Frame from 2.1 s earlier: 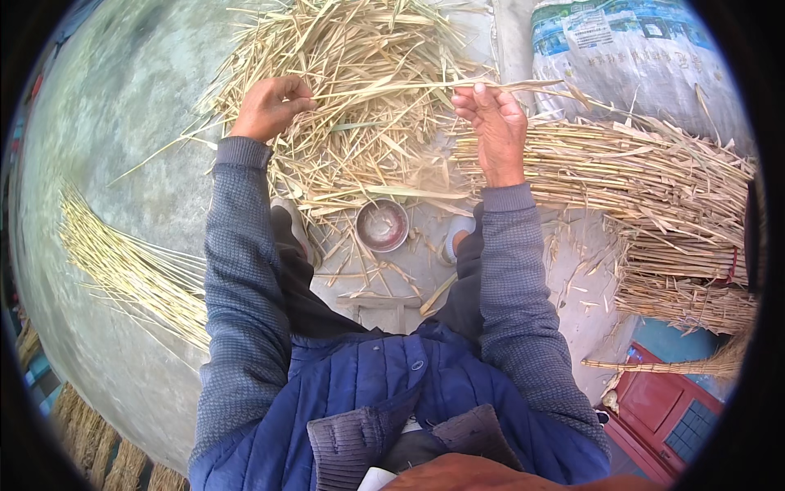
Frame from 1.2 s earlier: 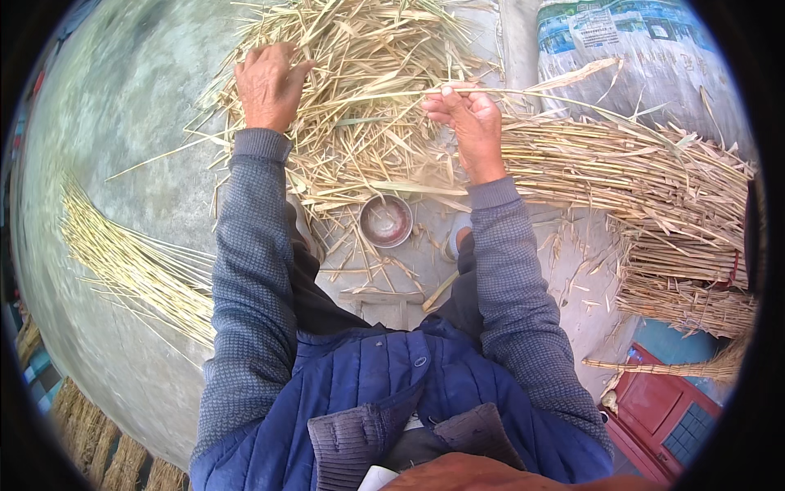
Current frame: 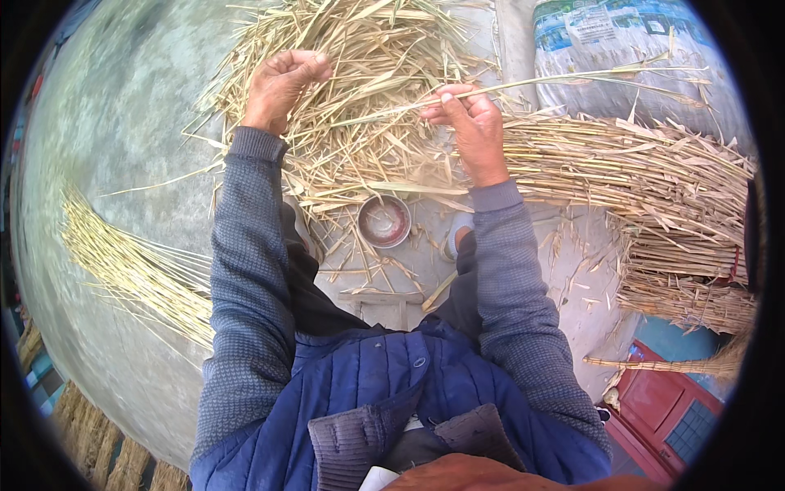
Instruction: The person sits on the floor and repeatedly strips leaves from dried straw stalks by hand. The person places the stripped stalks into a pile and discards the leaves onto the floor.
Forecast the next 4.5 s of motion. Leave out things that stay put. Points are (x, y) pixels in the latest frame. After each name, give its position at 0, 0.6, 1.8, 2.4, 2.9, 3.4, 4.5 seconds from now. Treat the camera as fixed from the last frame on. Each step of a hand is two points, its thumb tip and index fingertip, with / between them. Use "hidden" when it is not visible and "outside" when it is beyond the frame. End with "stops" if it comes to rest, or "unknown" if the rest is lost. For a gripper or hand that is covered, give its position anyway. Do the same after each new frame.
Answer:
dried straw stalk: (392, 112) (389, 85) (384, 92) (394, 96) (386, 101) (383, 87) (348, 95)
left hand: (326, 62)/(323, 63) (367, 89)/(357, 88) (366, 82)/(355, 72) (393, 104)/(383, 97) (314, 59)/(303, 57) (374, 90)/(364, 88) (394, 95)/(388, 90)
right hand: (445, 94)/(438, 92) (452, 84)/(448, 77) (435, 88)/(430, 85) (440, 87)/(433, 88) (450, 90)/(443, 95) (453, 85)/(447, 77) (432, 93)/(426, 85)

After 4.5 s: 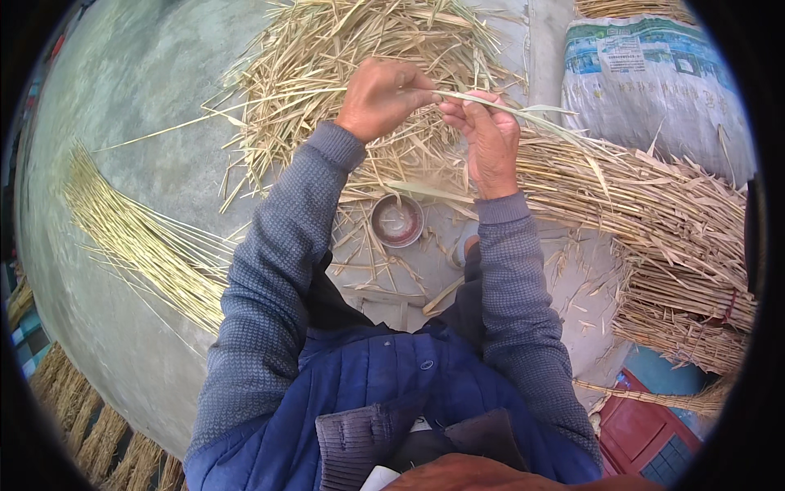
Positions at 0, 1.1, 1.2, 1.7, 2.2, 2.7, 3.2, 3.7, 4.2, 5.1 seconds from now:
dried straw stalk: (386, 91) (396, 97) (393, 99) (389, 123) (201, 197) (182, 348) hidden hidden hidden hidden
dried straw stalk: hidden hidden hidden hidden hidden hidden hidden (637, 192) (628, 154) (612, 136)
left hand: (433, 98)/(427, 91) (378, 100)/(371, 96) (379, 101)/(372, 98) (384, 124)/(377, 117) (291, 194)/(290, 192) (173, 336)/(175, 329) (269, 186)/(264, 183) (433, 182)/(428, 175) (404, 155)/(399, 143) (402, 109)/(398, 101)
right hand: (470, 102)/(465, 93) (462, 99)/(465, 94) (457, 97)/(462, 94) (459, 125)/(466, 117) (475, 104)/(487, 86) (470, 145)/(478, 131) (567, 161)/(573, 157) (584, 166)/(591, 163) (585, 143)/(582, 146) (569, 111)/(554, 114)

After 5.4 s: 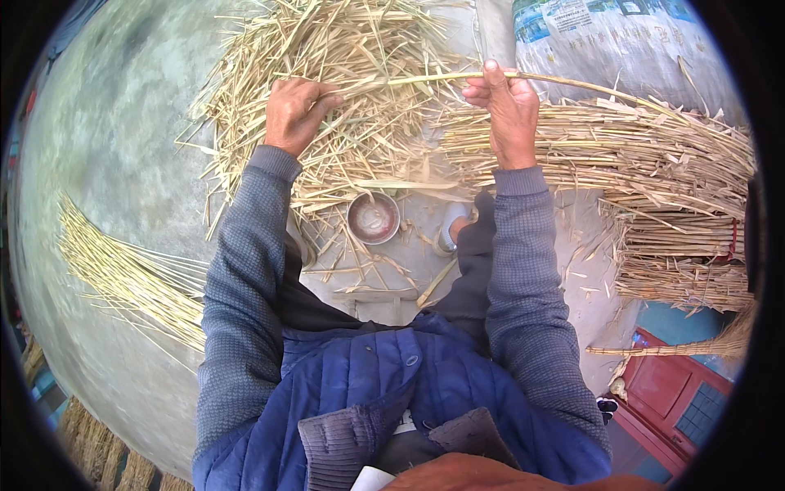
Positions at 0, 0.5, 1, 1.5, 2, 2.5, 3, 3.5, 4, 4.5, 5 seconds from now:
dried straw stalk: (552, 79) (539, 81) (562, 93) (534, 85) (541, 90) (500, 86) (489, 93) (497, 84) (476, 86) (476, 85) (446, 86)
left hand: (339, 102)/(333, 92) (245, 66)/(242, 67) (359, 102)/(352, 97) (329, 112)/(321, 98) (360, 100)/(358, 94) (338, 105)/(336, 98) (323, 89)/(303, 73) (280, 113)/(274, 108) (346, 101)/(338, 95) (346, 90)/(343, 87) (210, 67)/(211, 70)
right hand: (490, 63)/(481, 72) (492, 63)/(484, 74) (429, 79)/(426, 85) (447, 75)/(442, 76) (447, 82)/(438, 84) (450, 80)/(443, 80) (426, 88)/(420, 91) (469, 75)/(460, 76) (445, 82)/(440, 74) (443, 80)/(437, 82) (450, 80)/(447, 82)

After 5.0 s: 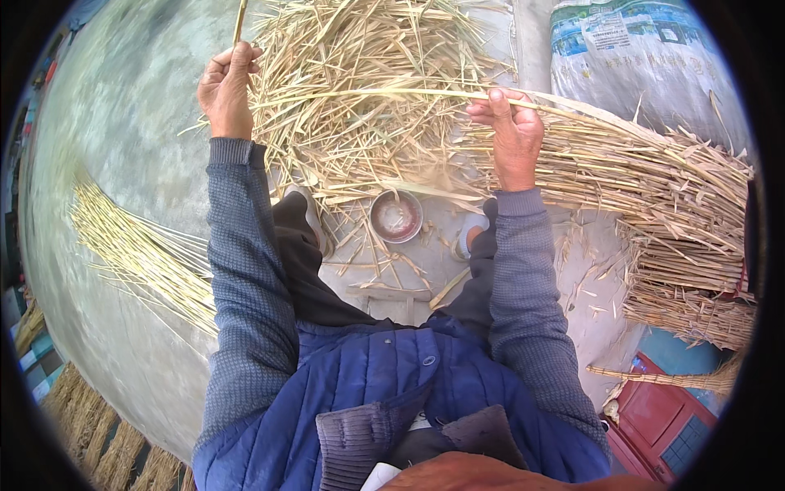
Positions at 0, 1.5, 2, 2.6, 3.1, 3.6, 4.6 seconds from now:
dried straw stalk: (491, 97) (528, 103) (494, 102) (483, 102) (477, 104) (470, 95) (479, 99)
left hand: (245, 49)/(246, 52) (315, 104)/(308, 100) (420, 108)/(412, 95) (377, 110)/(368, 101) (311, 54)/(299, 47) (368, 101)/(360, 87) (392, 99)/(384, 91)
right hand: (496, 91)/(491, 92) (506, 91)/(501, 91) (463, 93)/(460, 97) (491, 93)/(484, 99) (495, 98)/(490, 104) (499, 91)/(493, 97) (453, 89)/(448, 93)

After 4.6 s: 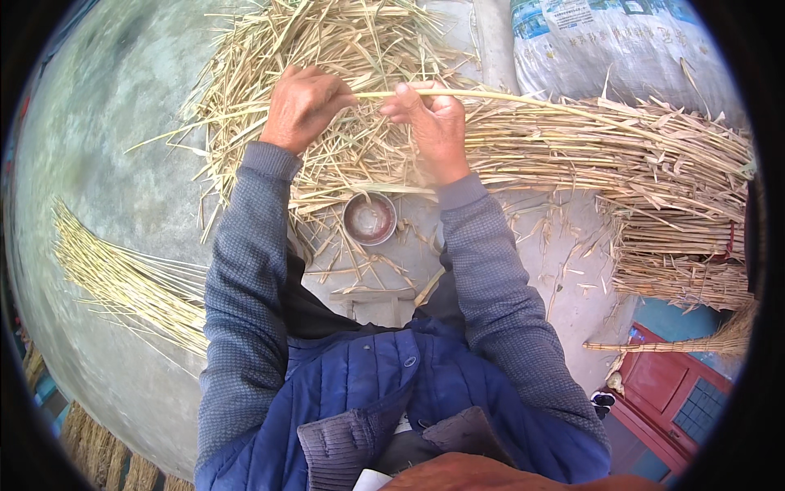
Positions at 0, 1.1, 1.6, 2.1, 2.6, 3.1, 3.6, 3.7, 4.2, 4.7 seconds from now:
dried straw stalk: (435, 92) (418, 92) (403, 87) (426, 87) (413, 82) (414, 85) (412, 82) (416, 85) (413, 84) (402, 81)
left hand: (347, 103)/(338, 96) (231, 65)/(221, 57) (337, 102)/(330, 90) (325, 82)/(323, 83) (335, 90)/(328, 78) (304, 55)/(303, 58) (342, 83)/(336, 81) (321, 71)/(317, 70) (373, 97)/(365, 77) (352, 90)/(345, 80)
right hand: (407, 86)/(403, 90) (435, 85)/(436, 87) (438, 80)/(437, 82) (447, 79)/(442, 83) (459, 83)/(460, 79) (462, 87)/(464, 82) (460, 87)/(460, 80) (457, 89)/(459, 80) (433, 85)/(433, 81) (445, 83)/(443, 82)

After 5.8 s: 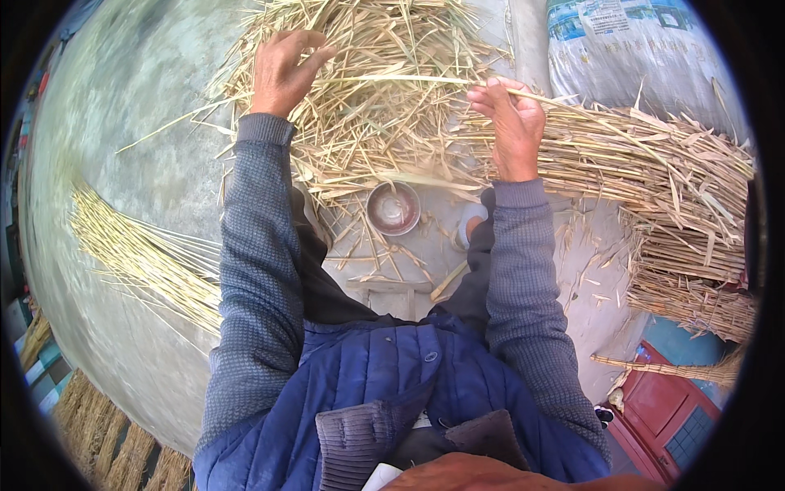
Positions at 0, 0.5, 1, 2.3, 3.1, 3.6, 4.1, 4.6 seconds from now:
dried straw stalk: (423, 79) (422, 60) (375, 76) (405, 79) (401, 83) (279, 117) (278, 116) (375, 96)
left hand: (333, 51)/(321, 43) (323, 68)/(313, 63) (422, 86)/(409, 80) (356, 59)/(353, 58) (378, 100)/(361, 85) (410, 99)/(401, 92) (404, 85)/(396, 81) (384, 75)/(369, 61)
right hand: (494, 80)/(492, 81) (530, 80)/(522, 80) (472, 78)/(467, 77) (487, 77)/(483, 77) (470, 73)/(467, 74) (475, 76)/(470, 74) (463, 74)/(456, 72) (446, 74)/(439, 78)

